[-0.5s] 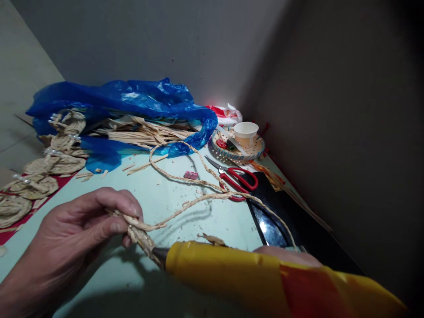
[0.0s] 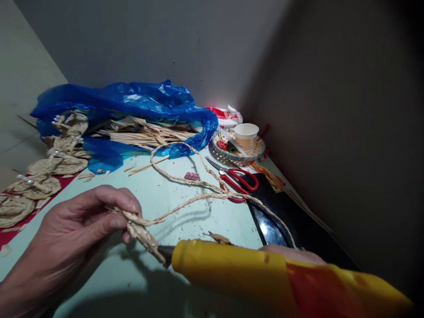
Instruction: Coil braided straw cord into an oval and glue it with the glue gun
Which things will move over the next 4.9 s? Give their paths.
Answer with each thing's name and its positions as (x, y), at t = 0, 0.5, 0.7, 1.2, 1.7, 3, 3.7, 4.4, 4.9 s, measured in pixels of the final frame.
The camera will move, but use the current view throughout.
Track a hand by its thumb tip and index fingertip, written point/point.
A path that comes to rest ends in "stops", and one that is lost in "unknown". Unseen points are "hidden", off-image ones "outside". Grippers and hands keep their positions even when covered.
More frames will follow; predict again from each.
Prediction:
oval coil of braided straw cord: hidden (134, 205) (126, 197) (144, 220) (160, 243) (159, 241) (160, 246) (171, 253) (173, 256)
yellow hot glue gun: hidden (258, 210) (230, 221) (207, 252) (201, 260) stops

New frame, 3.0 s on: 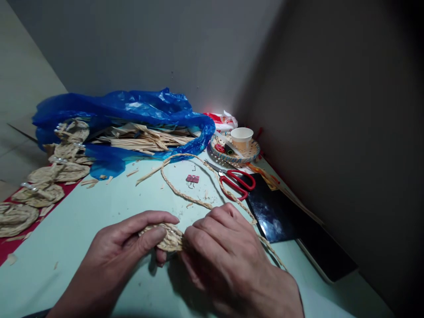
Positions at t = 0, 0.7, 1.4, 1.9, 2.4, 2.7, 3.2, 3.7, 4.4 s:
oval coil of braided straw cord: (169, 238) (171, 242) (181, 248) (184, 251) (181, 252) (179, 255) (180, 257) (177, 222) (191, 206)
left hand: (168, 226)/(170, 226) (168, 241)/(184, 235) (165, 245)/(185, 241) (162, 246)/(184, 248) (164, 245)/(183, 247) (167, 246)/(183, 253) (166, 248)/(182, 251) (123, 218)/(126, 196) (130, 197)/(133, 222)
right hand: (187, 250)/(187, 251) (191, 249)/(195, 255) (186, 259)/(187, 245) (209, 249)/(190, 242) (190, 263)/(188, 252) (191, 267)/(188, 261) (196, 259)/(201, 280) (211, 235)/(209, 242) (227, 219)/(226, 230)

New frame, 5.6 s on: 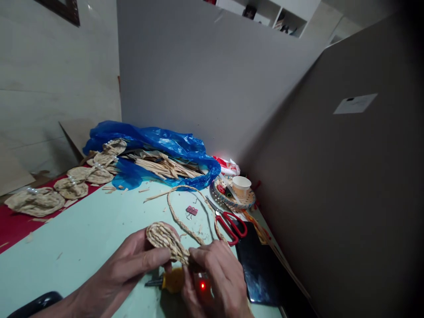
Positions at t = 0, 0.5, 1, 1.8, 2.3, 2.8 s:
oval coil of braided straw cord: (167, 242) (160, 234) (160, 238) (161, 245) (167, 250) (173, 255)
left hand: (170, 244)/(185, 228) (167, 242)/(172, 213) (159, 239)/(166, 210) (164, 246)/(166, 239) unknown
right hand: (193, 264)/(188, 260) (184, 275)/(182, 246) (173, 294)/(192, 231) (243, 219)/(241, 229) (208, 236)/(212, 266) (192, 256)/(193, 271)

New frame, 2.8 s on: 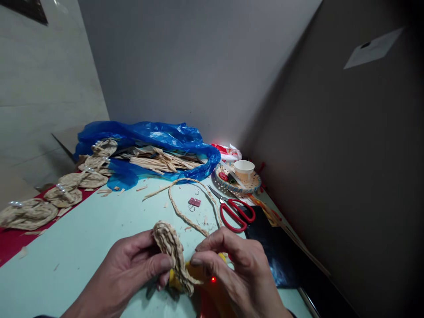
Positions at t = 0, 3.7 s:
left hand: (183, 256)/(176, 265) (165, 266)/(171, 244)
right hand: (194, 251)/(198, 267) (186, 220)/(180, 214)

